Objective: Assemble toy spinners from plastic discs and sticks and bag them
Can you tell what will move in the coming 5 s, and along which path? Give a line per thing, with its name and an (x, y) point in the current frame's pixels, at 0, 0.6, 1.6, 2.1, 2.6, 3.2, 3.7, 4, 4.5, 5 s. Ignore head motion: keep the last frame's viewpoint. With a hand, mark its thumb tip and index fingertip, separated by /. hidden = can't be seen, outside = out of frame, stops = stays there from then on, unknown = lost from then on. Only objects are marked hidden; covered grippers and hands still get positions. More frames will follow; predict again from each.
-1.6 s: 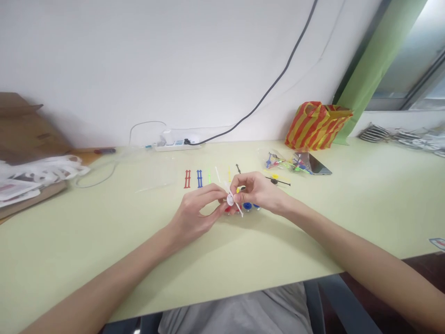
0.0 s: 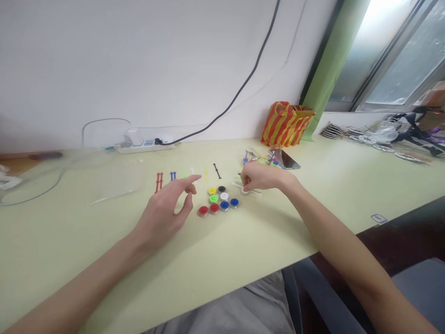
red plastic disc: (203, 211) (203, 211) (191, 214) (188, 211) (193, 204) (178, 190) (205, 202) (202, 198) (196, 199) (193, 202)
red plastic stick: (161, 181) (161, 181) (161, 181) (161, 181) (162, 187) (200, 161) (197, 185) (191, 192) (184, 196) (170, 203)
left hand: (189, 196)/(200, 178) (190, 196)/(200, 179) (192, 217)/(187, 218) (188, 212)/(187, 215) (195, 207)/(192, 212) (191, 190)/(194, 190) (216, 205)/(212, 213) (213, 204)/(211, 210) (211, 201)/(209, 209) (207, 204)/(205, 213)
right hand: (246, 192)/(249, 191) (253, 190)/(252, 191) (212, 170)/(212, 174) (169, 179)/(169, 179) (164, 183)/(163, 183) (205, 158)/(212, 163) (205, 187)/(206, 186) (202, 191)/(200, 194) (207, 197)/(196, 200) (208, 210)/(181, 202)

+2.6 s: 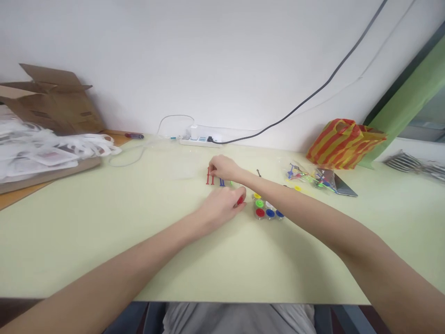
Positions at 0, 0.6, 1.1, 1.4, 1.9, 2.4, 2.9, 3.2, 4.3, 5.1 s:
red plastic disc: (241, 199) (236, 183) (262, 200) (260, 196) (256, 195) (257, 197) hidden hidden (263, 189) (265, 184)
red plastic stick: (213, 176) (269, 161) (264, 182) (258, 187) (254, 189) (254, 192) (256, 200) (258, 198) (263, 190) (270, 185)
left hand: (242, 202)/(239, 206) (248, 186)/(247, 186) (271, 206)/(262, 213) (268, 204)/(262, 209) (268, 201)/(263, 208) (269, 203)/(263, 210) (272, 210)/(250, 218) (270, 213)/(256, 219) (261, 193)/(256, 196) (263, 188)/(259, 189)
right hand: (213, 174)/(212, 174) (267, 159)/(272, 165) (263, 186)/(264, 186) (261, 189)/(258, 191) (264, 196)/(255, 196) (268, 209)/(256, 194) (264, 203)/(259, 201) (264, 207)/(255, 209) (259, 190)/(256, 192) (266, 182)/(262, 182)

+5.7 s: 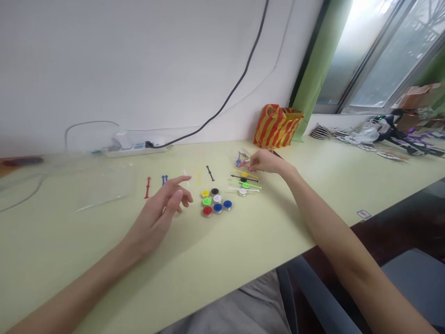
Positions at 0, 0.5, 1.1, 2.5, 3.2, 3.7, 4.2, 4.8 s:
blue plastic disc: (227, 204) (227, 204) (227, 204) (231, 202) (176, 186) (133, 175) (133, 176) (180, 193)
blue plastic stick: (163, 180) (163, 180) (163, 180) (163, 180) (163, 180) (163, 194) (161, 190) (188, 172)
left hand: (182, 192)/(192, 180) (175, 185)/(189, 180) (146, 179)/(155, 176) (196, 207)/(208, 206) (103, 162)/(104, 176) (132, 168)/(135, 180) (134, 169)/(135, 180) (186, 193)/(182, 190)
right hand: (251, 170)/(251, 171) (247, 173)/(248, 174) (231, 167)/(225, 169) (228, 203)/(230, 204) (161, 184)/(157, 184) (165, 189)/(165, 189) (164, 184)/(165, 184) (192, 167)/(201, 172)

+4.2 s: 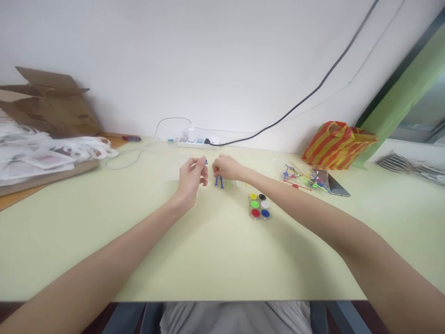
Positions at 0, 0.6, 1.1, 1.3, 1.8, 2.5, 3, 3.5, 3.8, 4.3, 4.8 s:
blue plastic disc: (206, 161) (239, 185) (240, 184) (242, 188) (246, 190) (246, 190) (248, 190) (249, 186) (246, 184) (250, 188) (251, 187)
blue plastic stick: (216, 179) (260, 169) (248, 182) (247, 183) (248, 184) (249, 182) (250, 183) (251, 182) (250, 179) (246, 185) (248, 188)
left hand: (208, 156)/(205, 165) (246, 187)/(240, 184) (249, 191)/(242, 186) (251, 193)/(243, 191) (257, 194)/(243, 196) (253, 190)/(244, 197) (253, 188)/(246, 199) (252, 186)/(251, 197) (248, 181)/(250, 192) (254, 188)/(258, 192) (258, 195)/(258, 196)
right hand: (216, 174)/(217, 175) (259, 165)/(263, 172) (251, 187)/(249, 187) (253, 187)/(250, 192) (258, 185)/(253, 189) (259, 187)/(256, 191) (262, 191)/(257, 193) (258, 190)/(255, 190) (251, 193)/(252, 186) (256, 187)/(250, 186) (258, 184)/(251, 188)

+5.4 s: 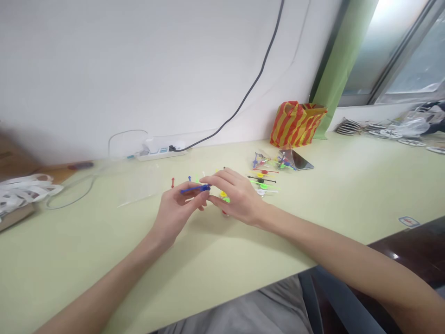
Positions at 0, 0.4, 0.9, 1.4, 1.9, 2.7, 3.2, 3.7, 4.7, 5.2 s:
blue plastic disc: (205, 187) (203, 189) (203, 188) (222, 171) (248, 171) (249, 174) stops
blue plastic stick: (199, 188) (197, 187) (199, 185) (219, 168) (246, 169) (248, 173) stops
clear plastic bag: (138, 185) (138, 185) (138, 185) (138, 185) (138, 185) (138, 185) (138, 185) (143, 183) (161, 173) (196, 173)
left hand: (210, 192)/(208, 191) (211, 197)/(202, 191) (208, 196)/(202, 193) (211, 195)/(207, 188) (208, 201)/(212, 189) (201, 196)/(206, 188) (170, 179)/(175, 174) (150, 188)/(150, 186) (161, 175)/(166, 175) (179, 185)/(187, 177)
right hand: (209, 193)/(201, 186) (205, 197)/(201, 185) (214, 191)/(195, 185) (225, 172)/(224, 175) (247, 169)/(247, 173) (247, 167)/(247, 172) (273, 149)/(266, 147) (265, 153)/(258, 154) (249, 157)/(240, 157) (266, 173)/(262, 176)

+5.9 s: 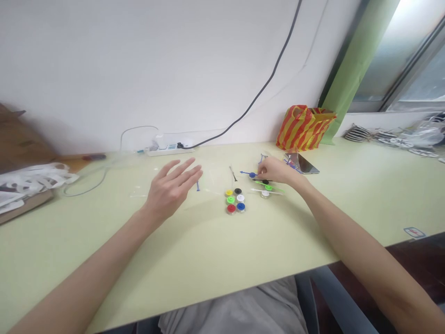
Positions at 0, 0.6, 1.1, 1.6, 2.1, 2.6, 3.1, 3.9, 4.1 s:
blue plastic disc: (252, 175) (238, 158) (229, 168) (228, 164) (229, 173) (232, 166) (239, 152) (229, 171) (230, 175)
blue plastic stick: (254, 173) (238, 161) (230, 171) (225, 167) (227, 178) (230, 171) (235, 157) (229, 174) (229, 179)
clear plastic bag: (213, 173) (210, 177) (212, 177) (215, 176) (207, 180) (202, 177) (214, 181) (209, 181) (210, 180)
left hand: (189, 177)/(203, 178) (189, 175)/(199, 172) (188, 175)/(196, 173) (194, 179)/(200, 178) (187, 173)/(190, 180) (184, 171)/(189, 171) (197, 180)/(199, 184) (189, 176)/(186, 184) (187, 176)/(185, 184)
right hand: (259, 178)/(262, 179) (247, 160)/(247, 165) (241, 166)/(242, 173) (242, 163)/(243, 171) (246, 165)/(241, 176) (252, 160)/(246, 170) (253, 154)/(248, 162) (251, 163)/(242, 176) (254, 164)/(243, 176)

